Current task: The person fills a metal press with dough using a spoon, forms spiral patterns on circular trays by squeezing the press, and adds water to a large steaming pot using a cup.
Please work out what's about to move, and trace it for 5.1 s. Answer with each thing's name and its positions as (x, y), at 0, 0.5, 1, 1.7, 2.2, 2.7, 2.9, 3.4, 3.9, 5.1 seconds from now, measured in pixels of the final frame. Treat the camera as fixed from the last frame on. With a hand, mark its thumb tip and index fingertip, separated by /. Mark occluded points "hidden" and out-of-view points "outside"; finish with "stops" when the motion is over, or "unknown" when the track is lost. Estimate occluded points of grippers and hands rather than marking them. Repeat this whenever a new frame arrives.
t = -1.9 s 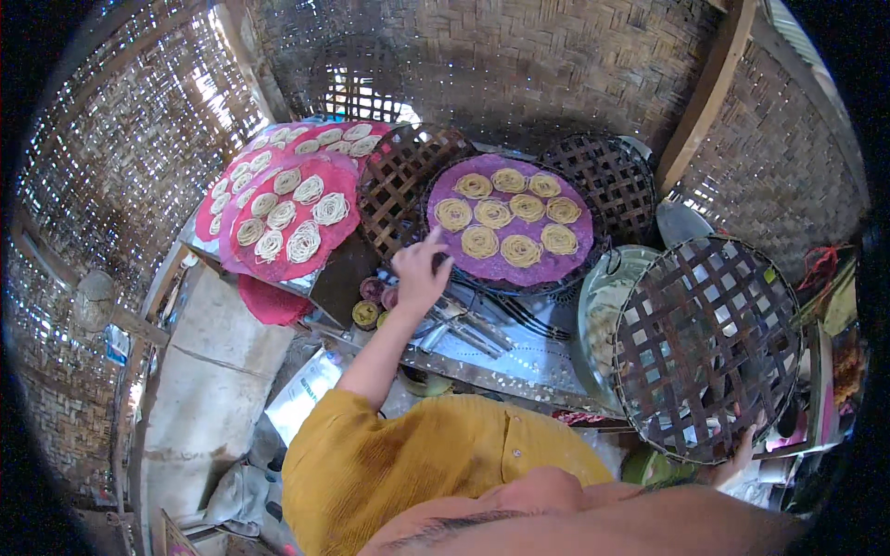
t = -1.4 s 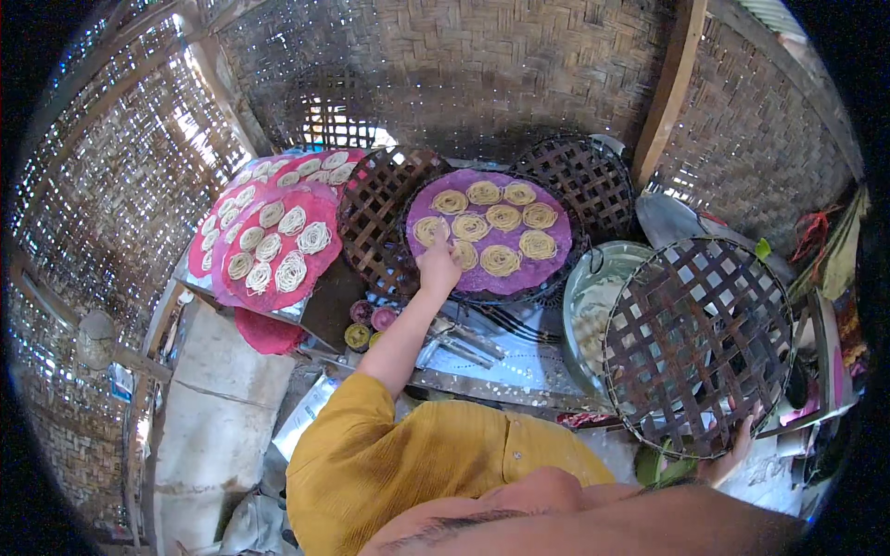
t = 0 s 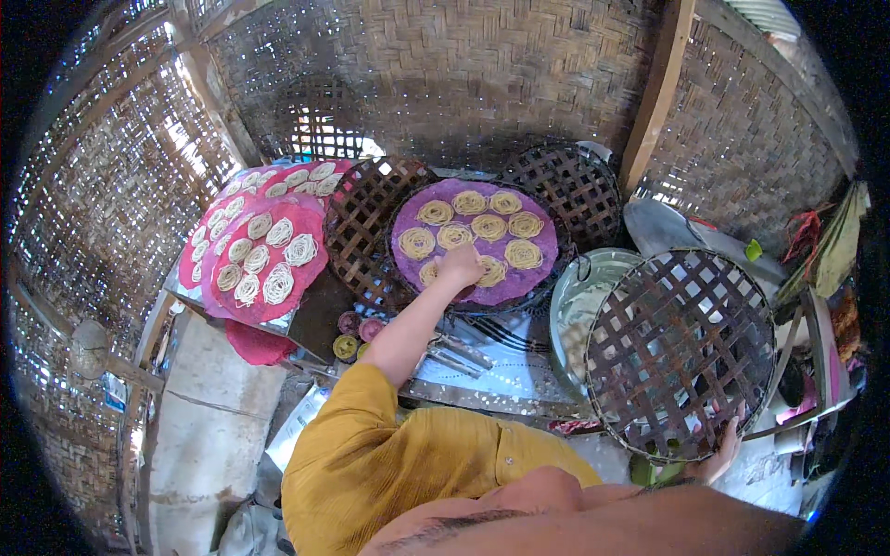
round woven bamboo tray: (681, 354) (682, 357) (683, 356) (685, 351) (680, 341) (673, 330) (669, 327) (665, 322) stops
yellow dough spiral: (455, 236) (455, 236) (455, 236) (463, 221) (460, 248) stops
yellow dough spiral: (488, 271) (496, 245) (486, 274) stops
left hand: (487, 269)/(473, 259) (497, 249)/(500, 221) (440, 231)/(427, 220) (462, 222)/(461, 194) (458, 246)/(453, 229) (443, 213)/(433, 204) (440, 215)/(428, 208) (442, 203)/(437, 183) (471, 201)/(452, 189) (482, 201)/(481, 178)
right hand: (741, 419)/(742, 400) (738, 421)/(740, 402) (738, 418)/(739, 400) (738, 415)/(739, 396) (729, 401)/(730, 384) (726, 387)/(728, 375) (725, 380)/(727, 368) (722, 373)/(724, 357) stops

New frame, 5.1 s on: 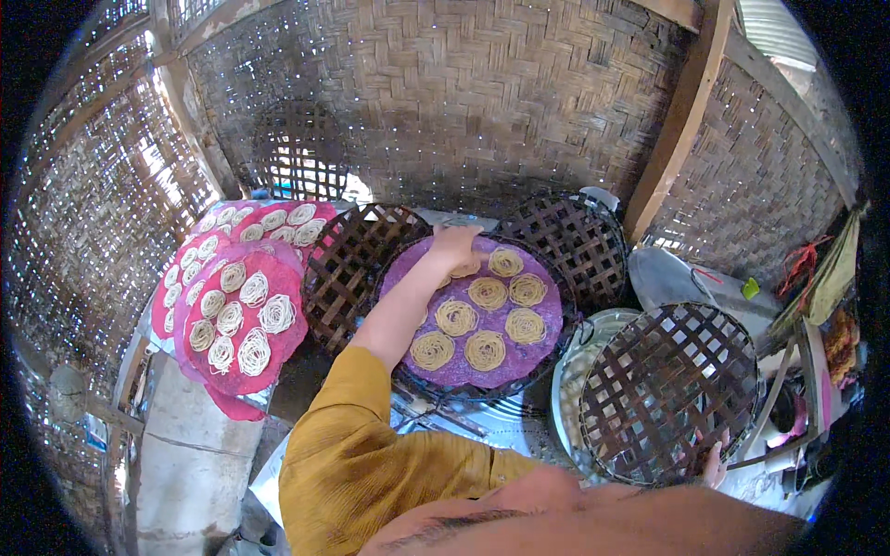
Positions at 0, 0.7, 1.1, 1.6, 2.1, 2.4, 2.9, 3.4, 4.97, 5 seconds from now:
round woven bamboo tray: (669, 395) (671, 397) (677, 403) (679, 411) (677, 410) (682, 408) (675, 401) stops
left hand: (478, 256)/(478, 229) (411, 307)/(394, 292) (411, 291)/(406, 275) (420, 290)/(416, 266) (514, 313)/(505, 293) (533, 316)/(531, 299) (544, 304)/(545, 287) (526, 288)/(511, 274) (515, 260)/(519, 229) (514, 265)/(519, 234)
right hand: (720, 442)/(723, 425) (723, 447)/(724, 428) (727, 458)/(730, 437) (727, 467)/(730, 448) (726, 470)/(730, 451) (725, 465)/(731, 448) (725, 457)/(730, 441) (723, 452)/(726, 437) stops

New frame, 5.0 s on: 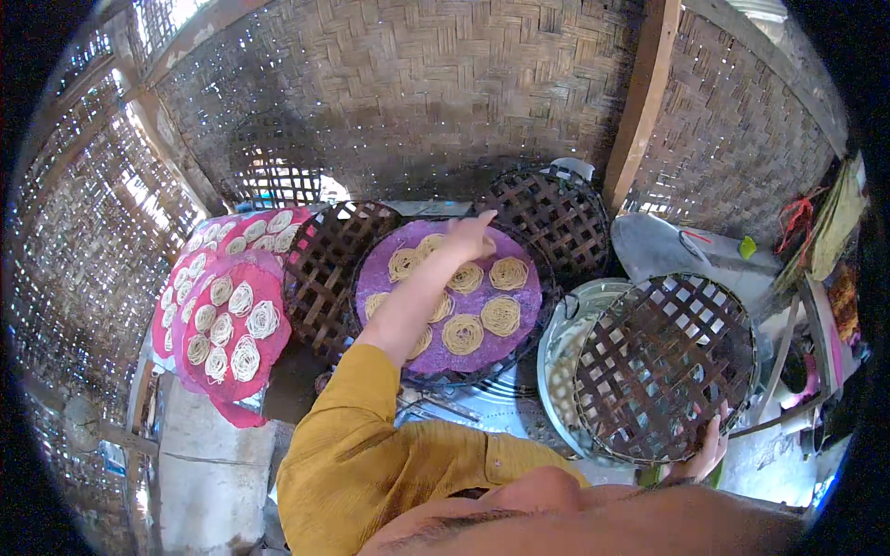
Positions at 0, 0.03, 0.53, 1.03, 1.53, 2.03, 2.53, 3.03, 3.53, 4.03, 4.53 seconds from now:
round woven bamboo tray: (666, 368) (665, 368) (659, 378) (642, 392) (531, 356) (474, 338) (356, 371) (249, 509) outside hidden hidden
purple round mesh sheet: (448, 296) (448, 296) (448, 296) (443, 295) (457, 306) (462, 346) (351, 372) (247, 511) outside hidden hidden
yellow dough spiral: (378, 307) (378, 307) (378, 307) (378, 307) (397, 329) (392, 346) (324, 388) (239, 528) outside hidden hidden
yellow dough spiral: (405, 264) (405, 264) (405, 264) (405, 264) (420, 281) (423, 299) (317, 325) (203, 491) outside hidden hidden
yellow dough spiral: (431, 246) (431, 246) (431, 246) (431, 246) (449, 266) (460, 284) (344, 293) (200, 462) outside hidden hidden
yellow dough spiral: (483, 246) (482, 246) (474, 248) (474, 248) (494, 263) (508, 284) (389, 274) (210, 445) outside hidden hidden
yellow dough spiral: (441, 307) (441, 307) (441, 307) (441, 307) (443, 323) (445, 351) (371, 377) (249, 517) outside hidden hidden
yellow dough spiral: (509, 274) (509, 274) (509, 274) (509, 274) (521, 279) (535, 315) (396, 319) (246, 451) outside hidden hidden
yellow dough spiral: (463, 334) (463, 334) (463, 334) (463, 334) (458, 336) (473, 375) (420, 390) (286, 511) outside hidden hidden
yellow dough spiral: (501, 316) (501, 316) (501, 316) (501, 316) (511, 301) (518, 350) (387, 430) (275, 481) outside hidden hidden
left hand: (489, 240)/(490, 209) (488, 245)/(489, 213) (500, 344)/(491, 332) (504, 344)/(499, 343) (519, 334)/(506, 331) (521, 429)/(521, 410) (363, 547)/(347, 546) outside outside unknown
right hand: (720, 418)/(724, 401) (720, 418)/(724, 401) (725, 429)/(728, 409) (718, 437)/(716, 413) (602, 378)/(587, 368) (563, 369)/(541, 362) (449, 361)/(428, 358) (316, 472)/(303, 471) outside unknown

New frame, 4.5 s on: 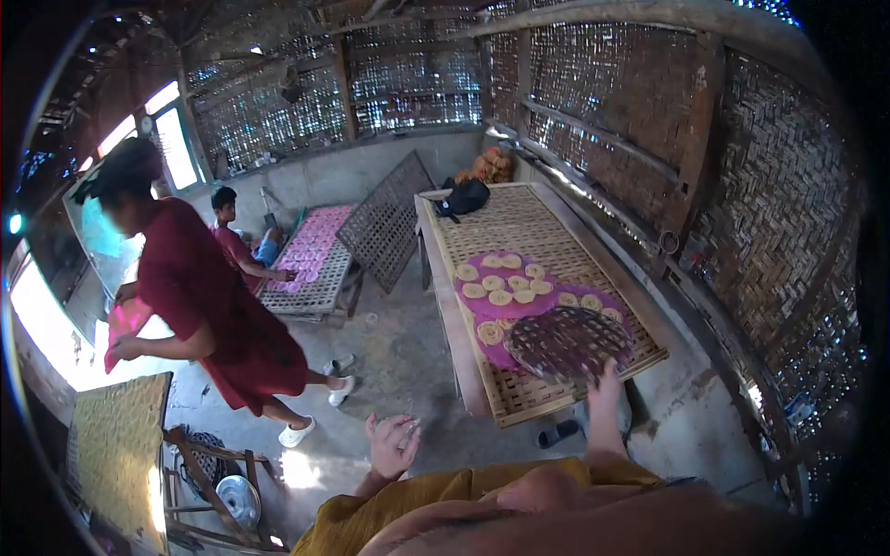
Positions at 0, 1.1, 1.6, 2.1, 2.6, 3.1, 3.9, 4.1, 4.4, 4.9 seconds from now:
round woven bamboo tray: (569, 345) outside outside hidden hidden hidden hidden hidden hidden hidden
left hand: (419, 434)/(418, 425) outside outside unknown
right hand: (620, 361)/(610, 357) outside outside unknown

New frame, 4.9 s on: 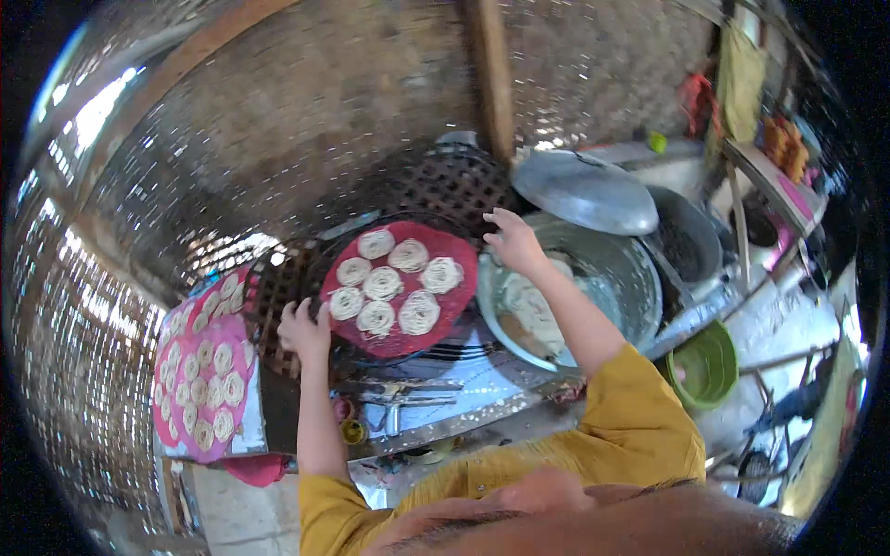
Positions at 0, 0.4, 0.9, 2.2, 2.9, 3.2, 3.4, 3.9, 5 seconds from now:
pink plastic cup: (679, 374) (679, 374) (679, 374) (670, 378) (744, 284) (708, 242) (685, 249) (685, 246) (733, 306)
left hand: (325, 308)/(309, 302) (539, 378)/(531, 356) (678, 310)/(671, 278) (656, 303)/(646, 296) (674, 307)/(672, 309) (672, 304)/(671, 308) (670, 306)/(669, 309) (670, 305)/(668, 301) (666, 305)/(658, 291)
right hand: (493, 242)/(494, 222) (625, 451)/(630, 440) (696, 395)/(698, 392) (669, 376)/(673, 378) (754, 281)/(753, 278) (721, 239)/(718, 231) (693, 239)/(691, 241) (680, 237)/(682, 242) (745, 299)/(741, 298)

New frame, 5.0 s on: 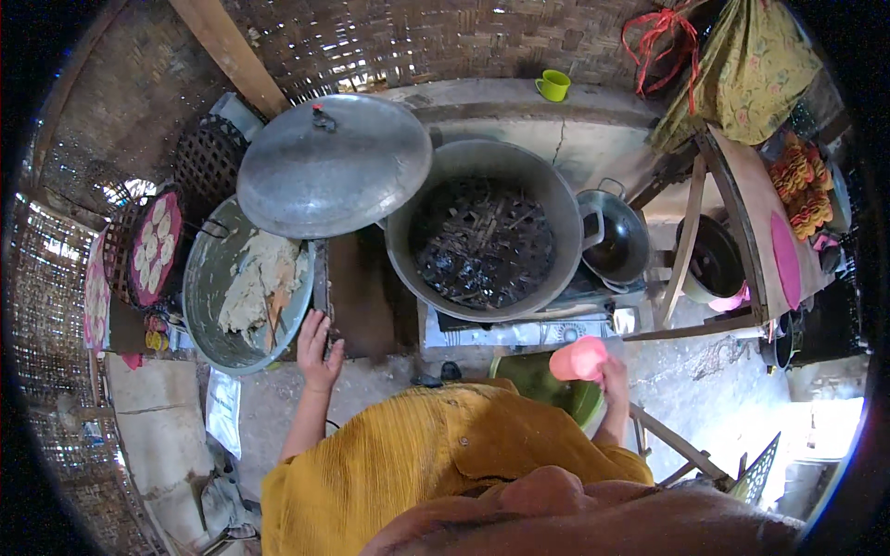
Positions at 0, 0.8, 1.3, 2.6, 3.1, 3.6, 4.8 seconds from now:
red round mesh sheet with white dough spirals: (156, 246) (156, 246) (156, 246) (171, 239) (168, 236) (158, 249) (184, 234)
pink plastic cup: (578, 360) (569, 389) hidden hidden hidden hidden hidden
left hand: (338, 339)/(327, 319) (335, 349)/(318, 323) (286, 447)/(272, 434) (249, 475)/(250, 478) (212, 452)/(213, 455) (200, 427)/(202, 429) (181, 342)/(165, 324)
right hand: (600, 364)/(597, 359) (575, 391)/(575, 394) (495, 376)/(502, 375) (148, 227)/(149, 227) (160, 218)/(160, 218) (134, 222)/(133, 220) (206, 212)/(212, 202)

